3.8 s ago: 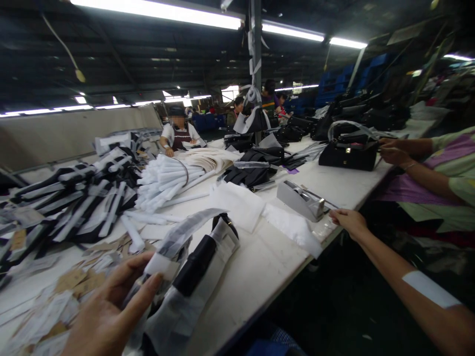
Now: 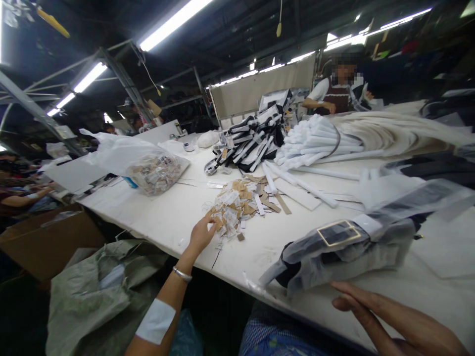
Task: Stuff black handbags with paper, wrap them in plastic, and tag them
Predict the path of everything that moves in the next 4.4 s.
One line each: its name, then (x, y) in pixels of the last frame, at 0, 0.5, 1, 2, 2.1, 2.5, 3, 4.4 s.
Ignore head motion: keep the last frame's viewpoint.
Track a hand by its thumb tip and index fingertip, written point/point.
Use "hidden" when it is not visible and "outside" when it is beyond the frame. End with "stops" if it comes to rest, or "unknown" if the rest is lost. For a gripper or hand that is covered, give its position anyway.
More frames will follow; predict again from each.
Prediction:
paper hang tag with string: hidden (219, 228) (220, 225) (395, 349) outside hidden hidden (301, 244)
left hand: (219, 223)/(217, 221) (223, 230)/(222, 226) (214, 209)/(214, 208) (352, 266)/(352, 250) (326, 232)/(326, 224) (325, 265)/(323, 256) (326, 257)/(324, 250) (298, 251)/(295, 218)
right hand: (351, 309)/(339, 287) (335, 308)/(319, 292) (321, 306)/(306, 291) (378, 318)/(347, 315) (369, 301)/(345, 301) (330, 258)/(314, 250) (327, 253)/(314, 246) (311, 255)/(303, 243)

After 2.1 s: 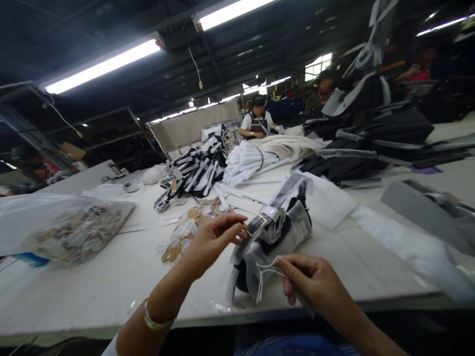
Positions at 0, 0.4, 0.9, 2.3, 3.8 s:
black handbag wrapped in white sheet with buckled strap: (275, 234) (273, 234) (272, 235) (260, 230) (263, 242)
paper hang tag with string: (297, 297) hidden hidden (233, 243) (209, 265)
left hand: (244, 227)/(247, 222) (255, 252)/(257, 247) (252, 246)/(256, 241) (230, 249)/(226, 225) (199, 270)/(187, 260)
right hand: (276, 263)/(272, 273) (258, 246)/(252, 246) (257, 243)/(251, 243) (242, 249)/(235, 242) (260, 229)/(242, 224)

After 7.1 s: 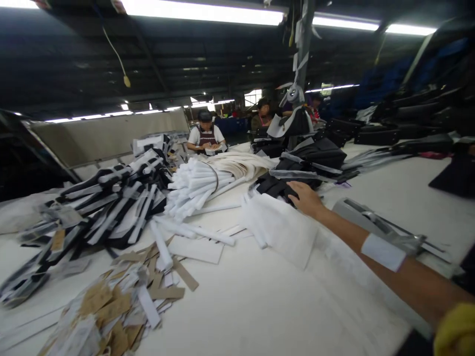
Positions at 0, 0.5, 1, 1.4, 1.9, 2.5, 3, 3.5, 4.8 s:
black handbag with gold clasp: (315, 163) (305, 165) (363, 163) hidden outside outside outside outside outside
right hand: (290, 195)/(287, 184) (300, 147)/(304, 149) (353, 38)/(330, 84) (334, 151)/(334, 169) (323, 338)/(297, 304) outside outside outside outside

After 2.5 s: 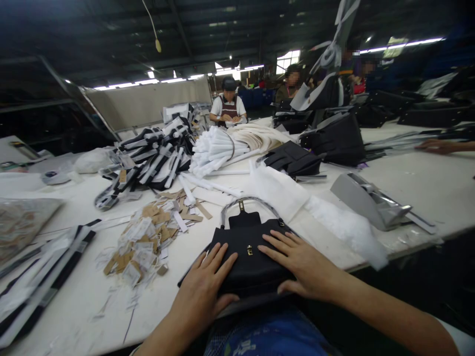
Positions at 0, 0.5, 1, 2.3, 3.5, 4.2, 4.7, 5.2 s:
black handbag with gold clasp: (249, 259) (251, 248) (250, 246) (246, 248) (243, 248) stops
white translucent wrapping sheet: (281, 192) (281, 192) (281, 192) (281, 192) (281, 192) (268, 189) (276, 187) (253, 188)
left hand: (231, 293)/(238, 253) (231, 269)/(248, 256) (234, 277)/(246, 251) (235, 276)/(251, 258) (239, 280)/(252, 266) (241, 274)/(251, 266) (246, 277)/(250, 265) (241, 276)/(251, 265)
right hand: (281, 288)/(259, 246) (282, 260)/(258, 249) (284, 262)/(255, 250) (285, 257)/(256, 249) (244, 251)/(250, 254) (266, 174)/(271, 165) (281, 168)/(282, 167) (257, 203)/(257, 200)

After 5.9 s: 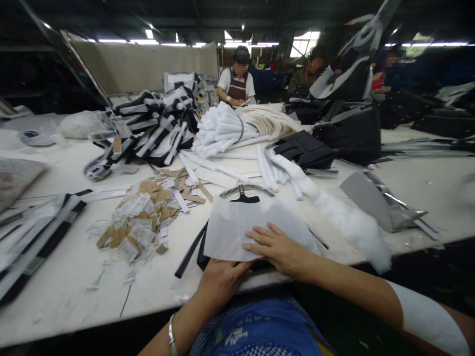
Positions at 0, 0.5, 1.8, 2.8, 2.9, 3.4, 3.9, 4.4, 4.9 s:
left hand: (245, 268)/(258, 254) (241, 280)/(252, 265) (251, 253)/(253, 243) (251, 255)/(254, 245) (251, 256)/(254, 247) (250, 263)/(251, 238) (229, 241)/(238, 233) (238, 214)/(236, 210) (236, 214)/(233, 212)
right hand: (261, 257)/(244, 248) (264, 265)/(244, 254) (266, 246)/(254, 242) (268, 249)/(254, 244) (268, 249)/(255, 244) (273, 254)/(258, 234) (271, 244)/(260, 225) (267, 216)/(260, 211) (261, 213)/(254, 209)

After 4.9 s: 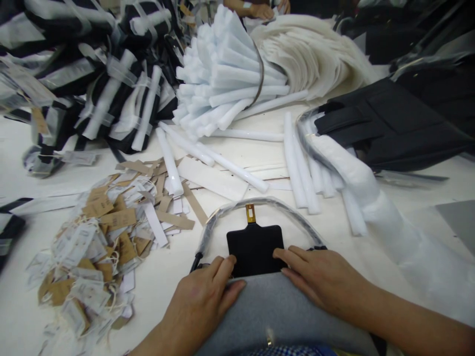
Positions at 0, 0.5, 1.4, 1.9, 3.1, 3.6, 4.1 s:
black handbag with gold clasp: (263, 307) (263, 307) (267, 316) outside outside outside outside
white translucent wrapping sheet: (267, 311) (271, 312) (283, 332) (275, 353) outside stops
left hand: (241, 281)/(236, 264) (253, 301)/(261, 281) outside/(281, 315) outside/(279, 322) outside outside outside
right hand: (286, 269)/(273, 255) (286, 269)/(267, 253) (265, 235)/(259, 220) (288, 330)/(271, 333) outside/(273, 353) outside/(266, 349) outside/(264, 346)

